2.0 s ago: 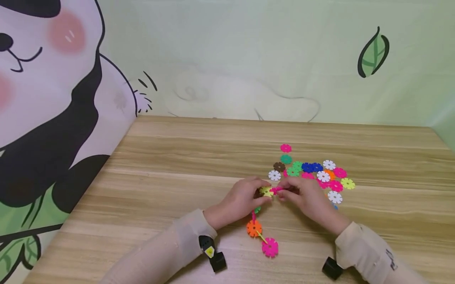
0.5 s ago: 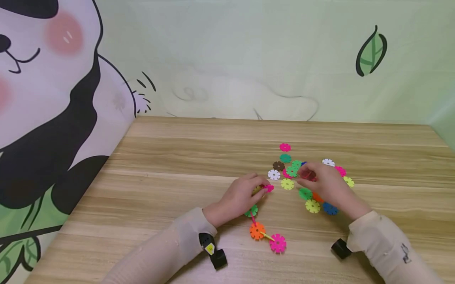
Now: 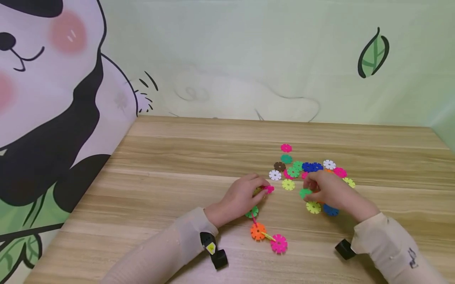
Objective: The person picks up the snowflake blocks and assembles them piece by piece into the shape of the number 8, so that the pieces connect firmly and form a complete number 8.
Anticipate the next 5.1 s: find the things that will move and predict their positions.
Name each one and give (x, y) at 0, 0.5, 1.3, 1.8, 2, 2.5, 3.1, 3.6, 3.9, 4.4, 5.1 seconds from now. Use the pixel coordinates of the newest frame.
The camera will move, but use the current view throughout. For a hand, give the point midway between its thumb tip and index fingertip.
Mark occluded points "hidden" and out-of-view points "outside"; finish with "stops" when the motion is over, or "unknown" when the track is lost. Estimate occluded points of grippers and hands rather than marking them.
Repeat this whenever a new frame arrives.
chain of linked snowflake blocks: (253, 212) (253, 212) (252, 213) (253, 214) (253, 213) (253, 217) (251, 221) stops
light green snowflake block: (306, 194) (305, 192) (285, 187) (279, 189) (278, 190) (276, 189) (272, 191) (270, 188) stops
right hand: (295, 191) (295, 185) (280, 182) (275, 184) (274, 185) (271, 184) (271, 184) (284, 176) (295, 171) (299, 175) (299, 175)

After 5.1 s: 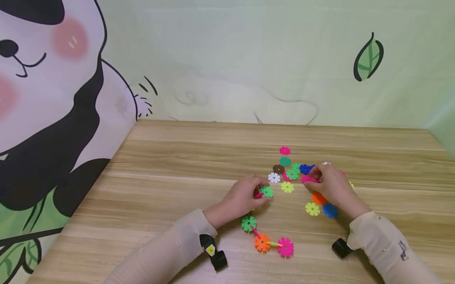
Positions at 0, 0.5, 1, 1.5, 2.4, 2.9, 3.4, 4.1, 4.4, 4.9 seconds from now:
chain of linked snowflake blocks: (249, 224) (249, 224) (249, 224) (249, 224) (250, 225) (250, 226) (258, 229) (262, 233) (259, 232) (258, 232)
light green snowflake block: (267, 192) (266, 192) (267, 193) (266, 193) (267, 191) (266, 192) (265, 190) (258, 192) stops
pink snowflake block: (307, 180) (307, 181) (304, 181) (286, 187) (279, 192) (278, 192) (276, 188) (271, 190) stops
right hand: (298, 177) (298, 178) (295, 178) (281, 186) (274, 192) (272, 193) (270, 187) (268, 187) (274, 182) (302, 170)

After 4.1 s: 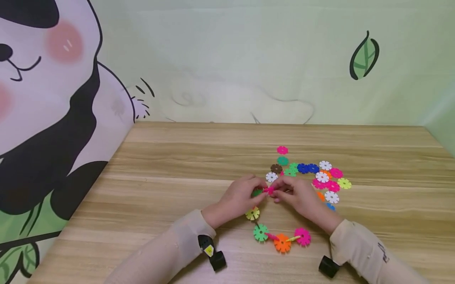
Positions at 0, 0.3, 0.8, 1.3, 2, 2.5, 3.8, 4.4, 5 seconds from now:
chain of linked snowflake blocks: (261, 233) (258, 232) (257, 232) (257, 232) (257, 233) (257, 233) (259, 236) (263, 239) (261, 245)
pink snowflake block: (269, 190) (267, 191) (267, 192) (266, 192) (266, 193) (266, 193) (268, 194) (269, 194) (262, 198)
white snowflake block: (322, 177) (322, 177) (322, 177) (322, 177) (321, 176) (296, 181) (276, 191) (275, 192) (269, 194)
right hand: (266, 187) (272, 182) (300, 169) (308, 174) (309, 171) (289, 177) (270, 183) (269, 183) (267, 186)

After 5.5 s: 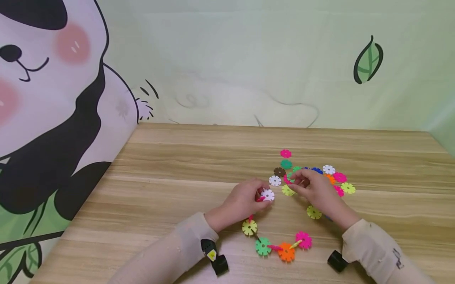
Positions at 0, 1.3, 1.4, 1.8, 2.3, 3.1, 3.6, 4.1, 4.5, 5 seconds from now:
yellow snowflake block: (288, 190) (288, 189) (285, 189) (279, 195) (276, 196) (274, 196) (271, 194) (269, 196) stops
right hand: (283, 181) (281, 186) (280, 186) (274, 193) (271, 195) (268, 194) (267, 193) (271, 187) (283, 177) (283, 174)

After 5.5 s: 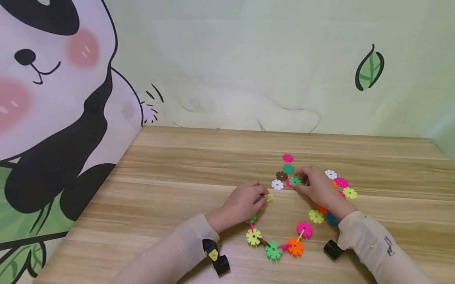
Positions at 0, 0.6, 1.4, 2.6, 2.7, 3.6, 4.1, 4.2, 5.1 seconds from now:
light green snowflake block: (252, 219) (252, 219) (252, 218) (251, 223) (251, 223) (244, 222) stops
yellow snowflake block: (269, 197) (269, 198) (271, 198) (266, 199) (266, 199) (258, 194) stops
light green snowflake block: (296, 181) (294, 184) (280, 198) (276, 199) (276, 199) (268, 194) stops
pink snowflake block: (289, 183) (289, 183) (289, 183) (289, 183) (289, 183) (289, 183) (292, 183) (293, 183) (277, 193)
left hand: (262, 193) (262, 193) (263, 194) (269, 192) (272, 194) (266, 189) stops
right hand: (286, 178) (288, 178) (274, 190) (269, 186) (268, 186) (284, 177) (285, 179) (286, 179) (273, 190)

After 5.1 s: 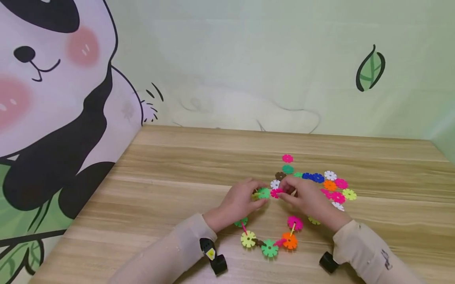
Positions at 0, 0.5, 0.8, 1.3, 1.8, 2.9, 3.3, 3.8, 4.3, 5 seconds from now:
chain of linked snowflake blocks: (269, 248) (270, 249) (269, 249) (268, 252) (275, 252) (277, 251) (277, 251) (278, 249) stops
light green snowflake block: (264, 193) (264, 194) (263, 194) (260, 194) (259, 192) (256, 194) stops
pink snowflake block: (277, 193) (274, 195) (272, 195) (270, 194) (270, 193) (267, 195) stops
dark blue snowflake block: (308, 177) (308, 177) (308, 177) (308, 177) (308, 177) (308, 177) (307, 176) (309, 176) (309, 176) (278, 194)
right hand: (272, 191) (270, 192) (268, 192) (265, 193) (265, 192) (295, 170) (294, 173) (295, 174) (298, 173) (272, 186)

